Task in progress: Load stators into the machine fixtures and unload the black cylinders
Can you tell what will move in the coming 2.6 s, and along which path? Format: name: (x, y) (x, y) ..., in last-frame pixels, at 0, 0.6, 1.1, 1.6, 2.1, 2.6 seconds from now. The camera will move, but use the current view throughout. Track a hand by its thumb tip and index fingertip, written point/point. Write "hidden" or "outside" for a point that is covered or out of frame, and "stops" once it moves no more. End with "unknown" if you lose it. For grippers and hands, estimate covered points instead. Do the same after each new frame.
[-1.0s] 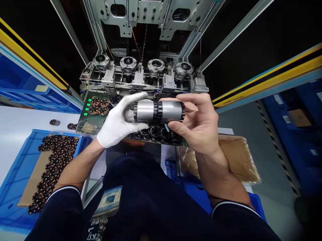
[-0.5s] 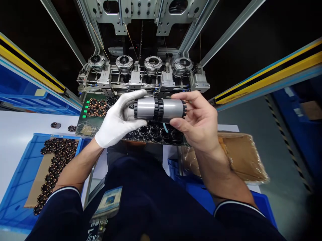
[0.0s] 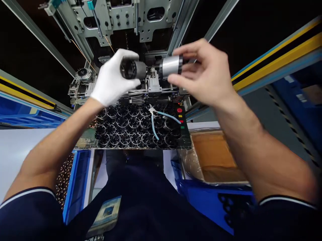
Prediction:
silver stator with black ends: (135, 70) (139, 62) (141, 69) (138, 68) stops
silver stator with black ends: (171, 66) (176, 59) (169, 65) (165, 67) (165, 69) hidden
left hand: (139, 84)/(138, 59) (140, 74)/(141, 57) (145, 83)/(143, 54) (110, 71)/(103, 50) (87, 87)/(85, 68) (115, 86)/(114, 75)
right hand: (164, 81)/(171, 56) (168, 64)/(174, 55) (173, 75)/(173, 69) (165, 85)/(165, 60) (157, 80)/(157, 63) (143, 74)/(145, 63)

